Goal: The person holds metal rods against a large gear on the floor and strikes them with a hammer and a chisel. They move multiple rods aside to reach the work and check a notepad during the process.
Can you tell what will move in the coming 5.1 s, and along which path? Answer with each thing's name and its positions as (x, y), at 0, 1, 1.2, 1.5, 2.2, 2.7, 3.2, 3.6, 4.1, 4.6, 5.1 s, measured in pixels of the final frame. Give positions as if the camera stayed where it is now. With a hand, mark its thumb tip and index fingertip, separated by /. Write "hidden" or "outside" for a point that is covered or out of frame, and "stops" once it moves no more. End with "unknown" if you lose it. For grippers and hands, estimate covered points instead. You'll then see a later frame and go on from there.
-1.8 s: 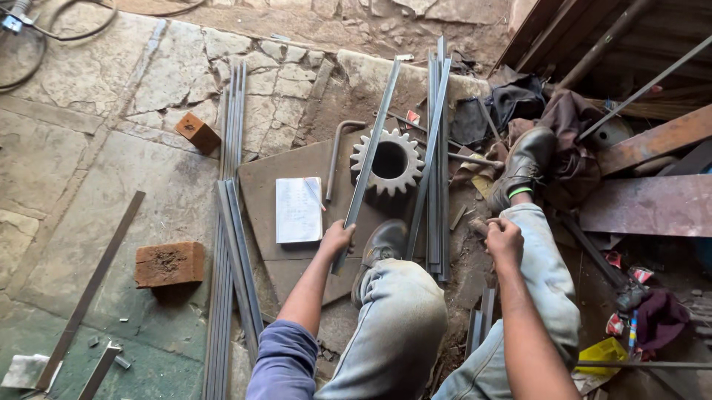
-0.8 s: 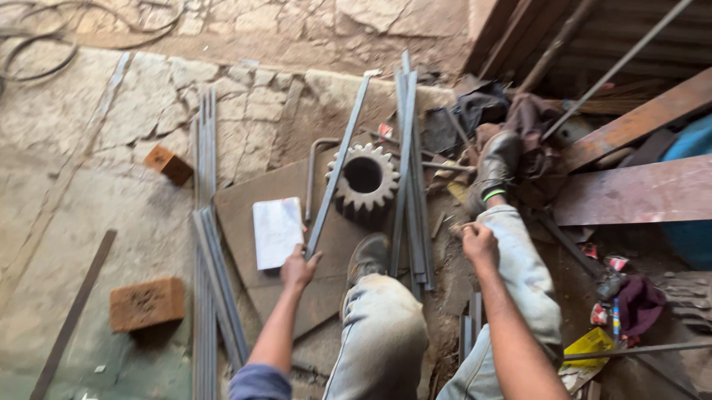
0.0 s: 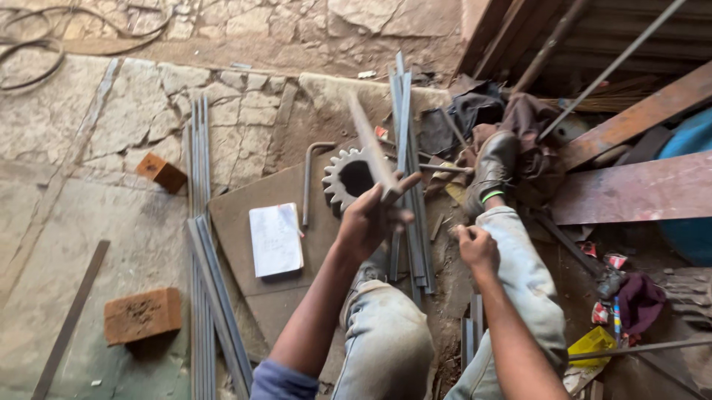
grey steel angle bar: (374, 150) (345, 180) (344, 177) (348, 153) (359, 150) (353, 189) (345, 206) (360, 165) (369, 145) (348, 192) (324, 268)
hammer: (458, 232) (443, 269) (443, 267) (440, 245) (383, 201) (447, 92) (384, 229) (412, 252) (406, 249) (421, 202) (450, 122)
left hand: (374, 182)/(401, 173) (333, 229)/(360, 235) (340, 253)/(352, 267) (344, 226)/(351, 243) (350, 232)/(353, 251) (336, 284)/(338, 302) (332, 301)/(338, 320) (366, 215)/(391, 206) (379, 178)/(413, 162) (354, 234)/(356, 244) (319, 341)/(302, 328)
right hand: (459, 225)/(464, 231) (438, 271)/(448, 268) (431, 263)/(425, 274) (424, 273)/(425, 280) (393, 215)/(393, 215) (427, 147)/(416, 130) (401, 247)/(410, 241) (412, 248)/(417, 247) (413, 251)/(408, 270) (437, 238)/(424, 257) (427, 170)/(410, 172)

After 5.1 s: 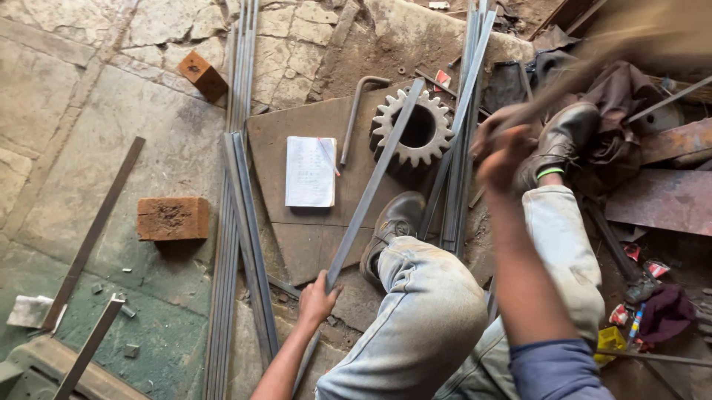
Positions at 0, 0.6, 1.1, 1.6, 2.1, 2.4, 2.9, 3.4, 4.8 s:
grey steel angle bar: (358, 220) (389, 162) (450, 89) (461, 74) (456, 81) (405, 135) (368, 223) (371, 205) (453, 89)
hammer: (562, 87) (453, 193) (452, 207) (451, 211) (450, 211) (492, 164) (594, 97) (444, 186) (453, 213)
left hand: (343, 289)/(326, 274) (377, 238)/(369, 229) (450, 140)/(480, 134) (462, 112)/(500, 109) (442, 115)/(482, 132) (404, 208)/(396, 208) (345, 316)/(329, 301) (360, 287)/(342, 271) (448, 121)/(476, 135)
right hand: (517, 140)/(488, 138) (459, 221)/(457, 241) (457, 226)/(455, 239) (455, 226)/(453, 239) (457, 227)/(449, 248) (495, 212)/(478, 226) (536, 136)/(501, 138) (451, 228)/(464, 220) (443, 241)/(451, 243)

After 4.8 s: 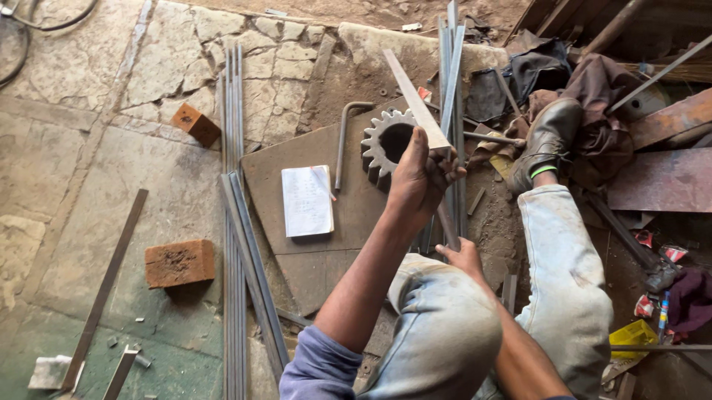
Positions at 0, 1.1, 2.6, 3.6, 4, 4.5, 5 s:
grey steel angle bar: (414, 100) (393, 128) (438, 125) (460, 123) (454, 121) (431, 127) (389, 127)
hammer: (445, 218) (443, 163) (445, 195) (455, 217) (453, 220) (451, 218) (540, 136)
left hand: (413, 131)/(443, 141) (376, 214)/(368, 213) (435, 137)/(467, 141) (468, 156)/(508, 151) (453, 152)/(501, 174) (419, 157)/(464, 180) (386, 209)/(385, 210)
right hand: (438, 246)/(447, 248) (442, 206)/(447, 211) (453, 226)/(453, 224) (451, 228)/(454, 227) (450, 228)/(450, 233) (444, 235)/(448, 250) (518, 203)/(496, 210)

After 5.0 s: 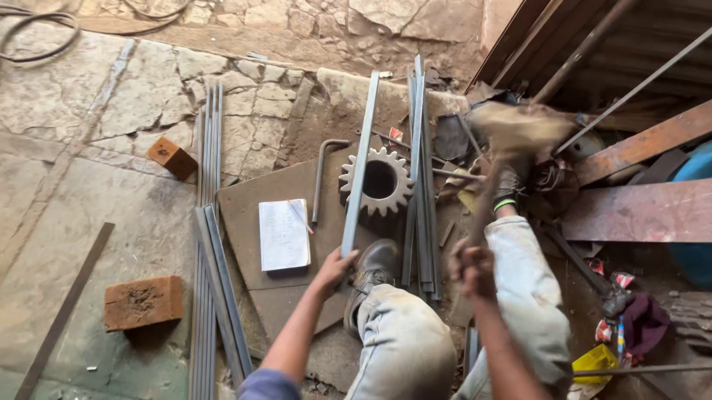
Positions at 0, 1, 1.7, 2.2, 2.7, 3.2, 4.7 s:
grey steel angle bar: (359, 172) (370, 135) (370, 181) (413, 151) (412, 144) (377, 185) (395, 164)
hammer: (489, 189) (436, 218) (405, 232) (416, 257) (400, 241) (452, 202) (413, 250)
left hand: (355, 249)/(354, 250) (362, 226)/(346, 219) (353, 224)/(376, 235) (417, 184)/(446, 174) (412, 172)/(437, 189) (369, 208)/(382, 208) (394, 204)/(403, 199)
right hand: (473, 247)/(455, 254) (423, 254)/(431, 268) (410, 269)/(424, 269) (409, 270)/(424, 271) (402, 274)/(405, 289) (448, 252)/(435, 264) (409, 270)/(418, 274)

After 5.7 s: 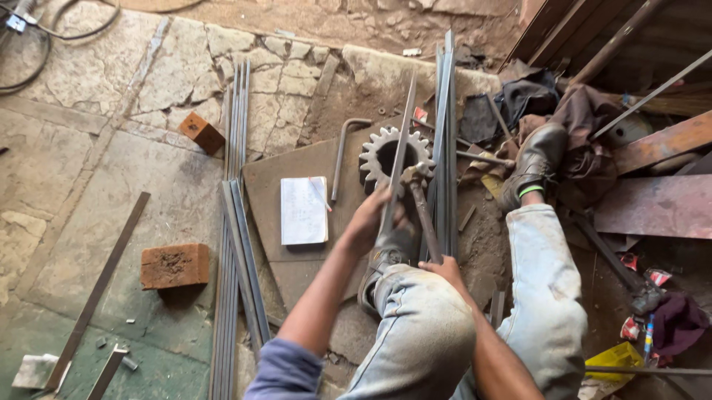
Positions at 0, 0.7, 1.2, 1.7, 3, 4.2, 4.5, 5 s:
grey steel angle bar: (399, 158) (389, 144) (371, 175) (346, 249) (395, 117) (381, 158) (402, 147) (439, 151)
hammer: (425, 219) (559, 140) (452, 134) (426, 199) (432, 229) (428, 216) (437, 213) (470, 226)
left hand: (390, 194)/(401, 185) (363, 219)/(355, 236) (347, 253)/(340, 272) (323, 315)/(318, 334) (407, 142)/(444, 133) (327, 240)/(311, 237) (350, 220)/(336, 216) (405, 237)/(391, 230)
right hand: (421, 264)/(427, 267) (452, 175)/(454, 167) (431, 199)/(434, 199) (425, 231)/(427, 230) (423, 257)/(429, 257) (423, 262)/(428, 260) (428, 261)/(432, 261) (463, 269)/(468, 267)

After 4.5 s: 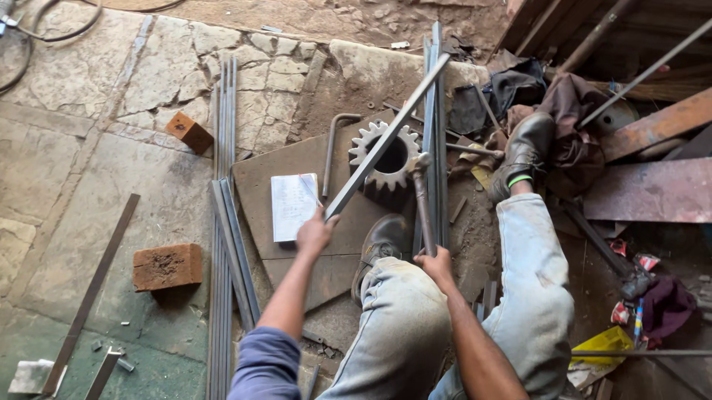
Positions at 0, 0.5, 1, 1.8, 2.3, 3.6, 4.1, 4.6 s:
grey steel angle bar: (384, 142) (421, 147) stops
hammer: (424, 209) (457, 221) (443, 197) (412, 199) (413, 202) (416, 221) (419, 225) (412, 207)
grey steel angle bar: (244, 267) (244, 267) (228, 287) (227, 281) (243, 271) (381, 125) (377, 119) (376, 147)
left hand: (338, 217)/(324, 213) (392, 233)/(379, 226) (249, 280)/(240, 282) (254, 327)/(249, 326) (266, 323)/(258, 334) (404, 160)/(420, 143) (399, 149)/(418, 153) (385, 184)/(391, 180)
right hand: (416, 256)/(420, 255) (451, 263)/(456, 261) (429, 244)/(438, 246) (427, 242)/(430, 236) (425, 249)/(426, 244) (418, 254)/(420, 250) stops

